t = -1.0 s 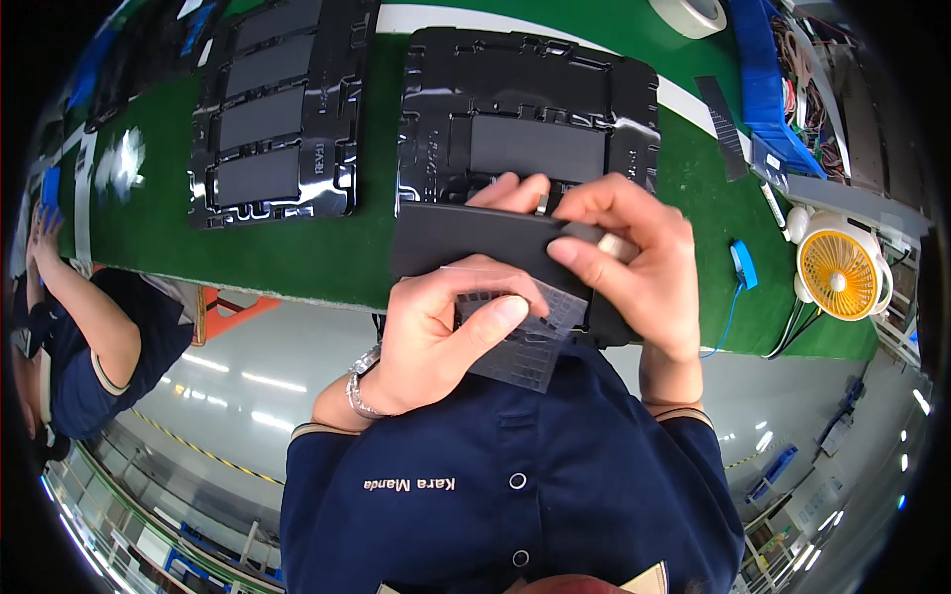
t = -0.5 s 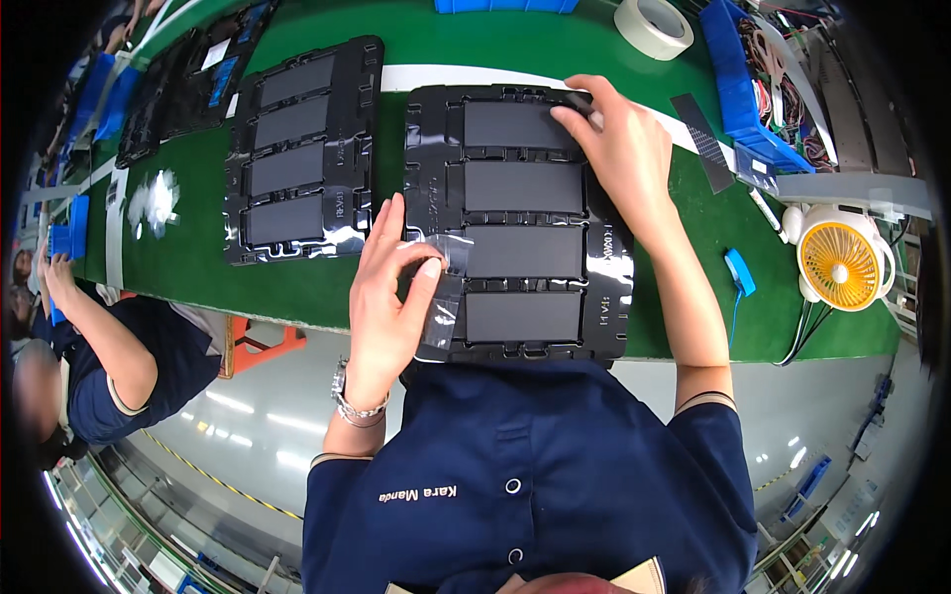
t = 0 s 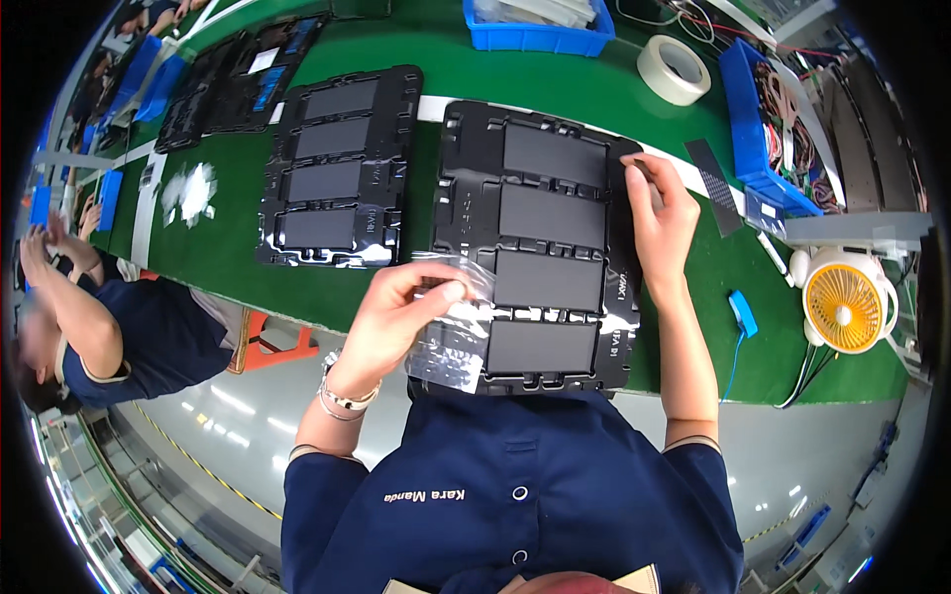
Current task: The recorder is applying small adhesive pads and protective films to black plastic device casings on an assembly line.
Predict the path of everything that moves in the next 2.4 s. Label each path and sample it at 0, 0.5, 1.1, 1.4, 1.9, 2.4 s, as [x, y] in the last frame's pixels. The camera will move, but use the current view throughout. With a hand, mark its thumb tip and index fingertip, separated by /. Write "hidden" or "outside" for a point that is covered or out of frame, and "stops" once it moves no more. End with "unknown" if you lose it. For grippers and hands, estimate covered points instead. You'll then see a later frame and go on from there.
black plastic device casing: [553, 154] [366, 79] [337, 101] stops
black plastic tray of casings: [541, 247] [364, 160] [338, 160] [328, 165] stops
clear adhesive pad sheet: [450, 324] [273, 229] [291, 229] [428, 318] [484, 329] [489, 335]
left hand: [457, 288]/[470, 284] [263, 191]/[276, 185] [278, 195]/[281, 190] [426, 288]/[437, 277] [492, 309]/[492, 296] [497, 312]/[498, 302]
right hand: [631, 170]/[632, 160] [667, 167]/[654, 161] [660, 193]/[648, 193] [535, 329]/[541, 325] [513, 313]/[527, 308] [515, 315]/[531, 310]

